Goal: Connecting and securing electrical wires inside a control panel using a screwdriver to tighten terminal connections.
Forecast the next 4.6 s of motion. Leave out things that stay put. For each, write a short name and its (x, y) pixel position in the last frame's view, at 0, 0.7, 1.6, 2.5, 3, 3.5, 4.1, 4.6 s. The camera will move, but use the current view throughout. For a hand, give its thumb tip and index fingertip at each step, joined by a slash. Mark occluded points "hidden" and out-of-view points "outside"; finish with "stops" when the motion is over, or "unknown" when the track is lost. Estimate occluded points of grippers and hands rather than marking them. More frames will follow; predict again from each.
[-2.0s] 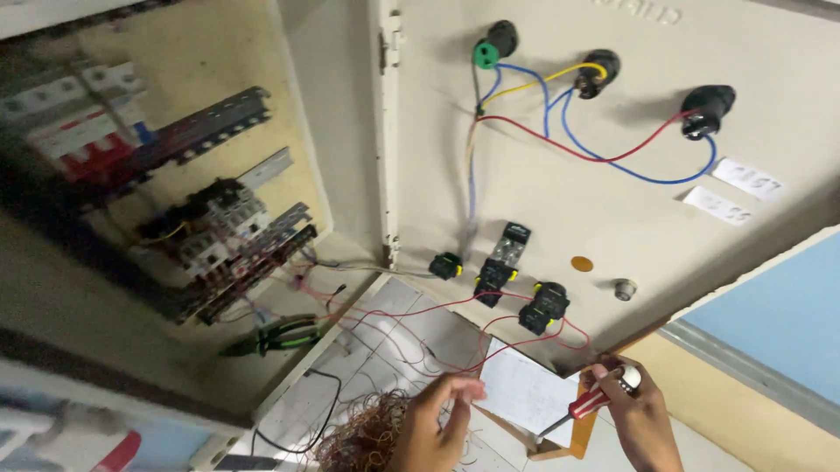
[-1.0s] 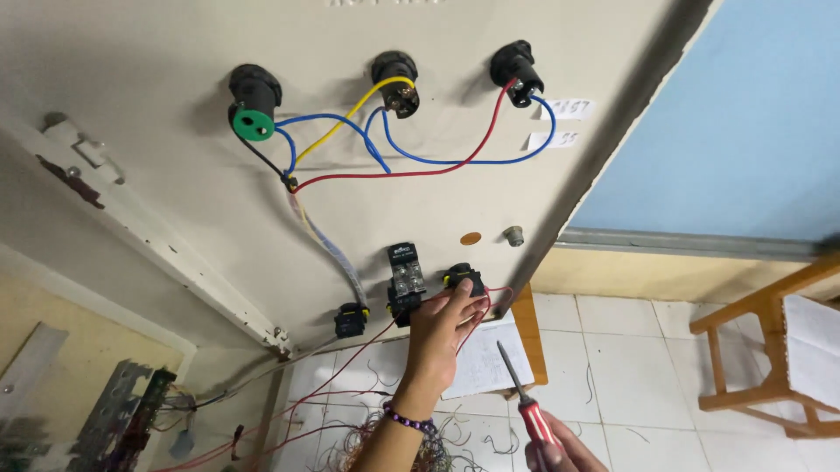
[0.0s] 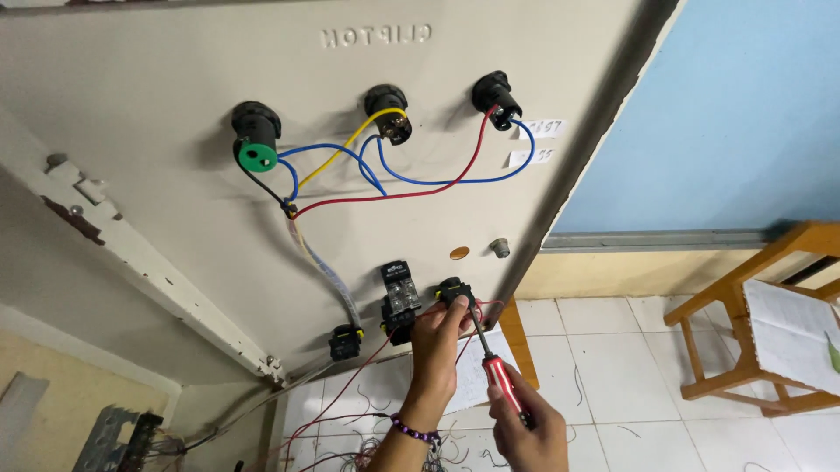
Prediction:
long thin red wires: (346, 385) (342, 374) (341, 382) (353, 381) (347, 386) (351, 382) (369, 380) (365, 382)
left hand: (462, 299)/(466, 309) (461, 295)/(468, 307) (462, 297)/(473, 302) (485, 311)/(492, 313) (485, 308)/(489, 311) (513, 389)/(513, 390) (450, 312)/(462, 317) (457, 309)/(473, 315)
right hand: (494, 385)/(493, 371) (503, 396)/(489, 360) (490, 382)/(504, 381) (499, 371)/(499, 385) (490, 378)/(492, 387) (492, 379)/(492, 370) (500, 375)/(485, 380) (493, 380)/(475, 382)

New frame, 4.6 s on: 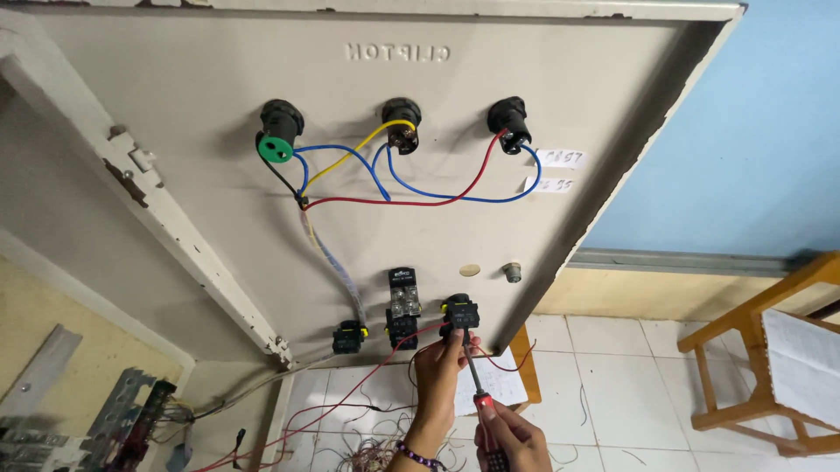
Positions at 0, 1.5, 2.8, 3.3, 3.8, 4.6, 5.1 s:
red and white screwdriver: (484, 406) (478, 409) (471, 405) (465, 415) (467, 422) (465, 407) (460, 404)
left hand: (460, 329)/(476, 338) (458, 334)/(477, 349) (491, 400)/(493, 397) (429, 405)/(428, 401) (437, 342)/(443, 346) stops
right hand: (484, 408)/(466, 406) (470, 421)/(483, 399) (458, 408)/(464, 410) (459, 411)/(449, 417) (462, 420)/(450, 424) (455, 414)/(457, 409) (448, 410)/(448, 418)

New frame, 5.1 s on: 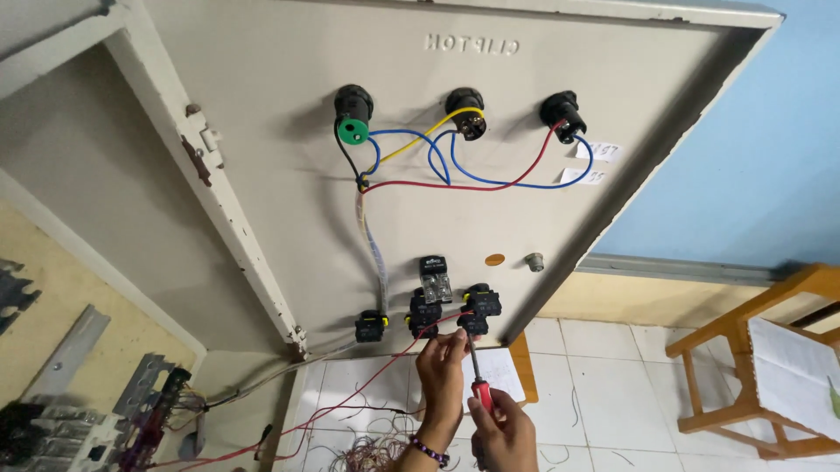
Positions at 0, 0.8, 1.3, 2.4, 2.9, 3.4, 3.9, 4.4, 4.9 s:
red and white screwdriver: (482, 393) (479, 395) (475, 397) (500, 399) (495, 392) (495, 394) (494, 392) (495, 387) (492, 395)
long thin red wires: (367, 382) (364, 383) (359, 387) (365, 384) (360, 402) (355, 409) (349, 413) (344, 415) (341, 412)
left hand: (462, 333)/(466, 340) (460, 333)/(466, 342) (447, 337)/(459, 341) (465, 323)/(472, 321) (471, 322)/(468, 329) stops
right hand: (471, 398)/(469, 407) (472, 406)/(478, 377) (458, 400)/(476, 414) (500, 395)/(478, 403) (504, 384)/(473, 394) (501, 386)/(474, 399) (488, 375)/(472, 399) (487, 375)/(491, 405) (485, 378)/(476, 393)

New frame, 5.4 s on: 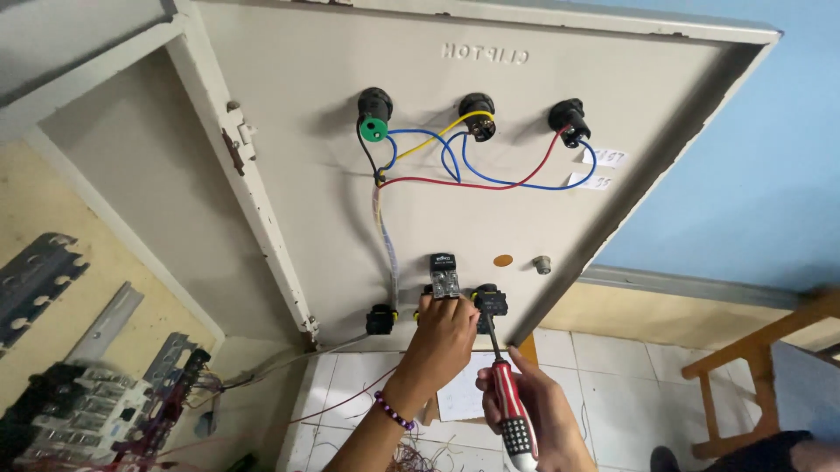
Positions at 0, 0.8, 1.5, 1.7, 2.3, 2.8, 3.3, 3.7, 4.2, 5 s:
red and white screwdriver: (505, 382) (504, 394) (451, 466) outside outside outside (69, 469) (89, 436) (61, 470) outside
long thin red wires: (352, 397) (323, 426) outside outside stops
left hand: (471, 316)/(471, 325) (473, 332)/(470, 335) outside outside outside outside outside outside outside outside
right hand: (502, 352)/(487, 381) (496, 360)/(489, 377) (462, 445)/(428, 465) (396, 460)/outside outside/(284, 468) outside/(206, 434) (109, 470)/(123, 419) (133, 438)/(147, 389) outside/(125, 416) outside/(95, 455)

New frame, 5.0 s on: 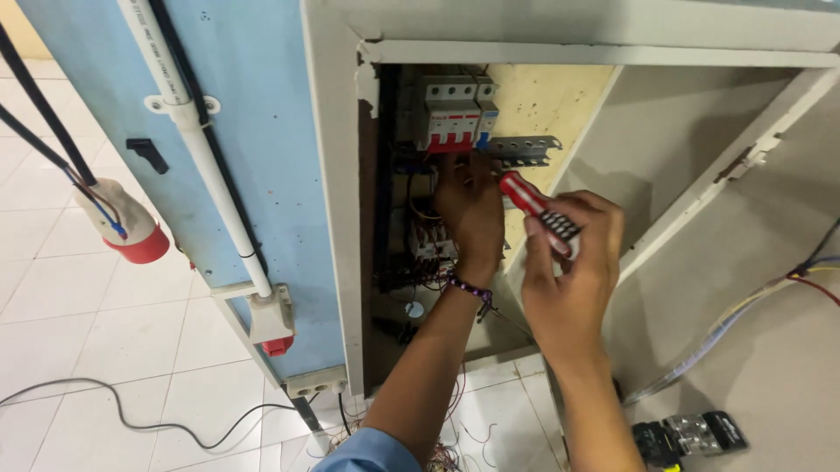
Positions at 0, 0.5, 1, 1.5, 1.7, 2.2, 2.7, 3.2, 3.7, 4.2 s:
red and white screwdriver: (528, 201) (530, 201) (515, 203) (506, 205) (501, 211) (507, 203) (503, 210) (503, 207) (492, 206) (480, 204)
left hand: (478, 156)/(471, 143) (486, 176)/(493, 179) (458, 165)/(447, 153) (446, 158)/(444, 149) (449, 160)/(445, 151) (450, 157)/(449, 148) (452, 156)/(449, 147) (434, 168)/(432, 152) (440, 161)/(434, 154) (437, 159)/(432, 151)
right hand: (539, 218)/(557, 205) (536, 217)/(561, 199) (539, 221)/(550, 208) (501, 225)/(519, 208) (496, 220)/(515, 205) (495, 222)/(527, 203) (496, 220)/(522, 198) (512, 226)/(525, 214) (498, 229)/(508, 216) (475, 225)/(473, 205)

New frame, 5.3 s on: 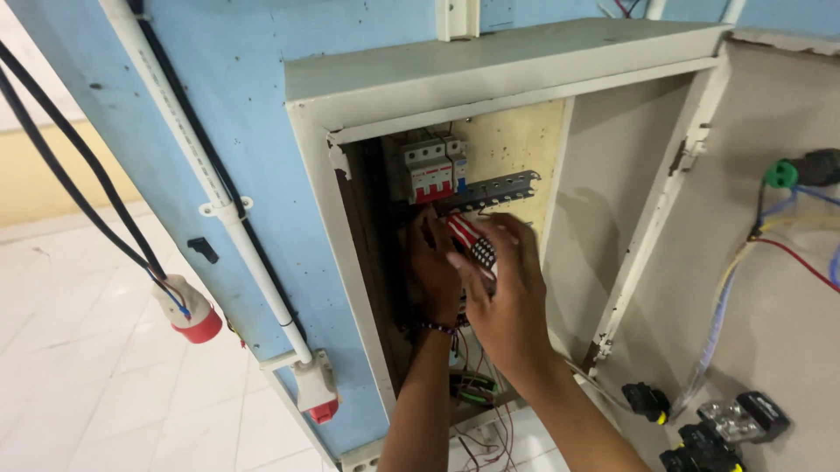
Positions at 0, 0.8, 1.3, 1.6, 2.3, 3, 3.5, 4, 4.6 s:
red and white screwdriver: (466, 236) (471, 245) (461, 240) (446, 236) (518, 257) (569, 283) (578, 292) (578, 305) (580, 315)
left hand: (433, 218)/(431, 210) (422, 213)/(417, 205) (425, 217)/(426, 212) (434, 224)/(420, 213) (433, 229)/(429, 215) (447, 224)/(436, 198) (448, 230)/(436, 208) (428, 241)/(426, 240) (374, 243)/(386, 235)
right hand: (460, 252)/(475, 229) (471, 262)/(484, 241) (449, 267)/(478, 231) (450, 291)/(450, 254) (520, 287)/(535, 264) (587, 297)/(594, 285) (602, 299)/(606, 291) (603, 311)/(606, 305) (609, 322)/(611, 313)

